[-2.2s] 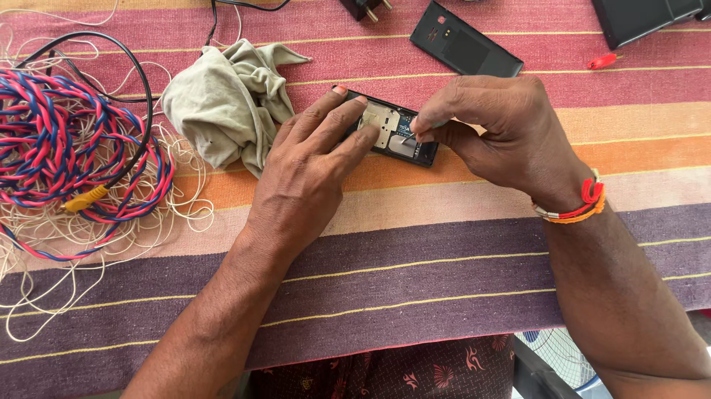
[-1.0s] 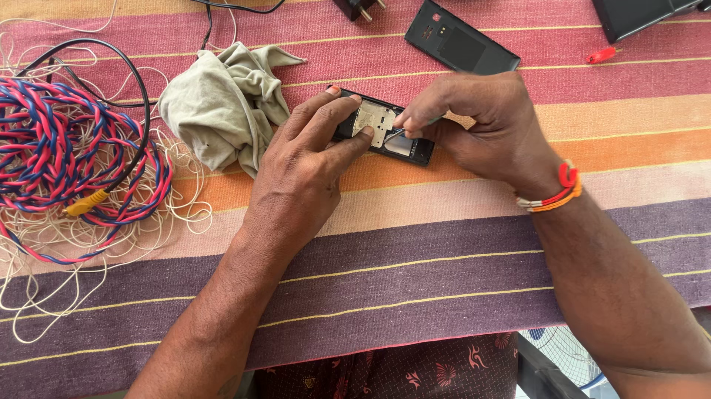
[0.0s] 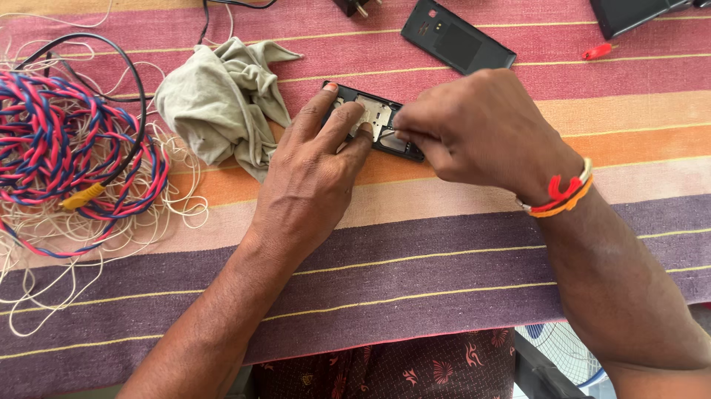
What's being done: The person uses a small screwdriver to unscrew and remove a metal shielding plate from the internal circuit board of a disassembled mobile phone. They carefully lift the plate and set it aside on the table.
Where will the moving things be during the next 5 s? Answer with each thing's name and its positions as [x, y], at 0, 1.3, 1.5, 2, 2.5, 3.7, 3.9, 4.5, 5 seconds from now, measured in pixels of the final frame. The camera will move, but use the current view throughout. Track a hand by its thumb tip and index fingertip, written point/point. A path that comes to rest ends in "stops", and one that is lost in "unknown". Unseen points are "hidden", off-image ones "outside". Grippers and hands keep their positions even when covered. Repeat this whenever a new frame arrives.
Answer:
opened black mobile phone: [374, 121] [373, 120] [369, 120] [355, 114] [375, 119] [367, 117] [372, 114] [384, 128] [392, 138]
small green-handled screwdriver: [398, 130] [391, 127] [395, 125] [405, 121] [415, 116] hidden hidden [446, 118] [456, 116]
left hand: [351, 156]/[366, 129] [351, 153]/[365, 131] [351, 160]/[366, 131] [353, 164]/[364, 126] [358, 163]/[370, 126] [363, 168]/[375, 137] [357, 163]/[372, 139] [357, 146]/[370, 135] [412, 208]/[401, 155]
right hand: [410, 139]/[405, 131] [408, 138]/[401, 128] [406, 132]/[403, 129] [379, 110]/[378, 102] [420, 120]/[412, 110] [400, 93]/[382, 94] [401, 87]/[378, 88] [437, 129]/[437, 119] [458, 124]/[444, 118]

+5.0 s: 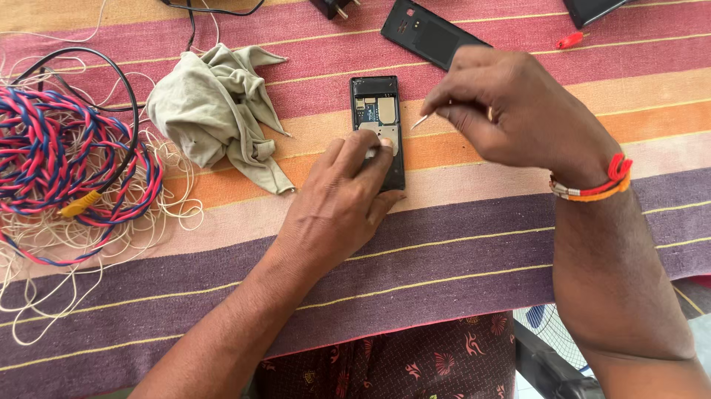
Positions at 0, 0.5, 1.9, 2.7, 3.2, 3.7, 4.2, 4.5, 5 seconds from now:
opened black mobile phone: [378, 133] [374, 133] [386, 128] [379, 136] [374, 145] stops
small green-handled screwdriver: [438, 109] [407, 133] [455, 78] [429, 84] [409, 105] [402, 122] [389, 120] [394, 126] [399, 110]
left hand: [400, 200]/[387, 149] [405, 201]/[389, 145] [421, 197]/[403, 134] [414, 201]/[395, 145] [403, 194]/[390, 147] [400, 191]/[387, 147] [395, 188]/[388, 150] [388, 191]/[387, 152] [400, 191]/[389, 149]
right hand: [440, 116]/[427, 111] [411, 144]/[410, 133] [427, 87]/[448, 70] [423, 86]/[419, 42] [408, 104]/[408, 91] [394, 130]/[402, 113] [368, 125]/[382, 107] [385, 110]/[391, 105] [382, 103]/[390, 97]

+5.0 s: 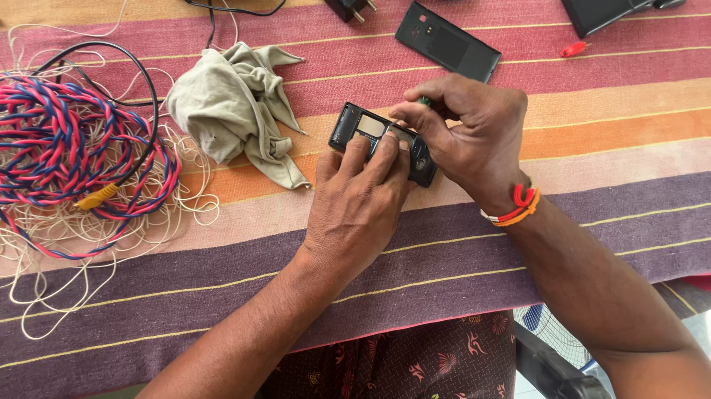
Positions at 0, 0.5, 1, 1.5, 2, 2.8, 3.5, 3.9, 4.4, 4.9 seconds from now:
opened black mobile phone: [383, 144] [383, 144] [382, 144] [383, 145] [384, 143] [372, 132] [378, 131] [372, 125] [377, 124] [371, 121]
small green-handled screwdriver: [414, 109] [404, 118] [406, 119] [409, 119] [424, 107] [430, 112] [434, 116] [416, 124] [408, 128] [393, 134]
left hand: [411, 188]/[401, 148] [405, 183]/[399, 145] [405, 187]/[399, 145] [408, 187]/[398, 146] [409, 186]/[399, 142] [410, 195]/[385, 140] [393, 187]/[378, 156] [323, 145]/[357, 132] [352, 147]/[358, 136] [351, 141]/[362, 132]
right hand: [399, 102]/[406, 96] [393, 110]/[404, 109] [391, 117]/[401, 106] [395, 110]/[405, 101] [406, 105]/[418, 99] [415, 105]/[425, 107] [433, 98]/[436, 99] [412, 130]/[407, 121] [414, 131]/[407, 120] [411, 148]/[393, 132]

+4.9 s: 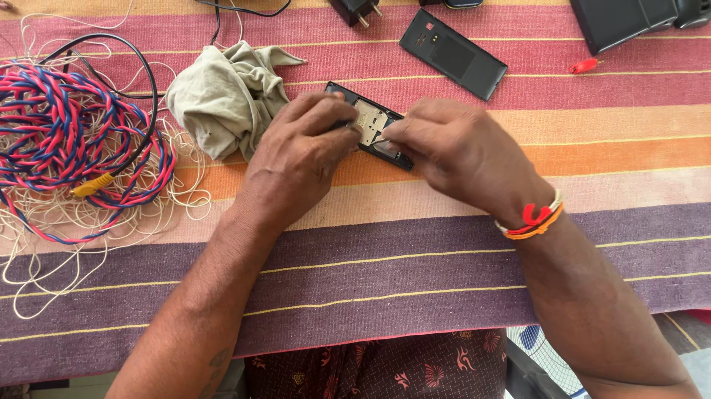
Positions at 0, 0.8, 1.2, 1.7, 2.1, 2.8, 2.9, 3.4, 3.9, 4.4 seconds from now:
small green-handled screwdriver: [389, 139] [381, 138] hidden hidden hidden [376, 136] [376, 135] [377, 119] [379, 102] [380, 85]
right hand: [407, 153]/[388, 136] [391, 148]/[386, 133] [391, 147]/[392, 137] [367, 136]/[366, 128] [370, 126]/[369, 122] [394, 148]/[385, 136] [393, 147]/[385, 135] [395, 146]/[391, 136] [384, 133]/[379, 126] [385, 89]/[388, 82]

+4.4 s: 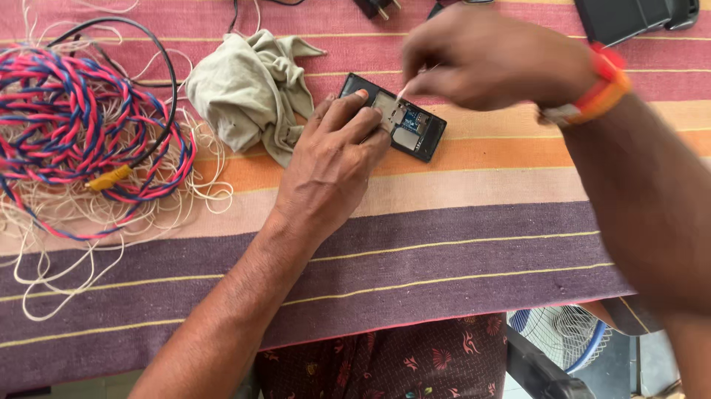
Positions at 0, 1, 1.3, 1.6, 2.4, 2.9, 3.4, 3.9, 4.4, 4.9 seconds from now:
opened black mobile phone: [391, 116] [399, 120] [399, 119] [398, 120] [396, 122] [389, 120] [392, 120] [392, 116] [401, 125] [406, 122]
small green-handled screwdriver: [408, 85] [421, 142] [421, 134] [418, 138] [414, 143] [427, 132] [440, 121] [453, 110] [443, 108] [443, 99]
left hand: [370, 150]/[381, 138] [386, 148]/[396, 136] [384, 149]/[396, 138] [381, 148]/[399, 130] [374, 150]/[402, 134] [376, 150]/[400, 134] [376, 157]/[391, 142] [375, 150]/[386, 136] [386, 149]/[398, 133] [388, 150]/[394, 111]
right hand: [413, 90]/[415, 83] [428, 150]/[422, 137] [431, 143]/[424, 131] [425, 146]/[419, 134] [425, 152]/[421, 140] [417, 138]/[411, 130] [419, 126]/[419, 122] [434, 116]/[442, 111] [449, 112]/[445, 105] [446, 101]/[442, 97]

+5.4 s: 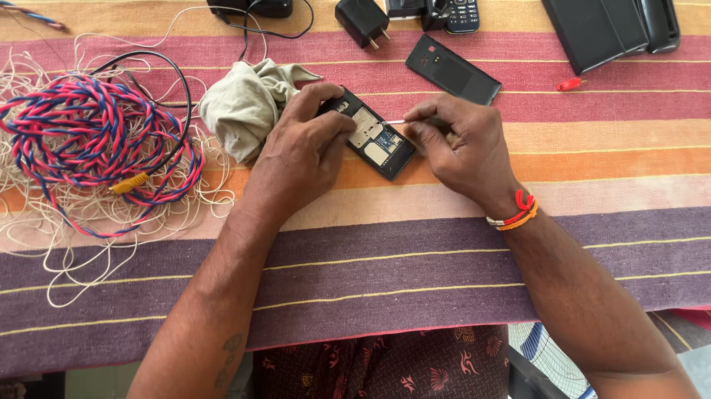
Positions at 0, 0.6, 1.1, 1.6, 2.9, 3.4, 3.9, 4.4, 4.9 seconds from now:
opened black mobile phone: [370, 134] [361, 174] [365, 167] [382, 129] [395, 124] stops
small green-handled screwdriver: [412, 121] [422, 129] [424, 142] [442, 115] [436, 122] [430, 128] [423, 129] [415, 131] [421, 125]
left hand: [342, 140]/[351, 127] [361, 173]/[379, 155] [359, 249]/[383, 160] [380, 194]/[385, 141] [369, 172]/[406, 134] [369, 173]/[408, 133] [369, 167]/[408, 128] [368, 168]/[403, 135] [366, 166]/[402, 134]
right hand: [419, 123]/[410, 120] [416, 129]/[413, 127] [415, 152]/[417, 144] [440, 117]/[438, 111] [429, 124]/[423, 111] [430, 133]/[421, 121] [427, 138]/[406, 126] [411, 139]/[403, 119] [406, 143]/[403, 131]

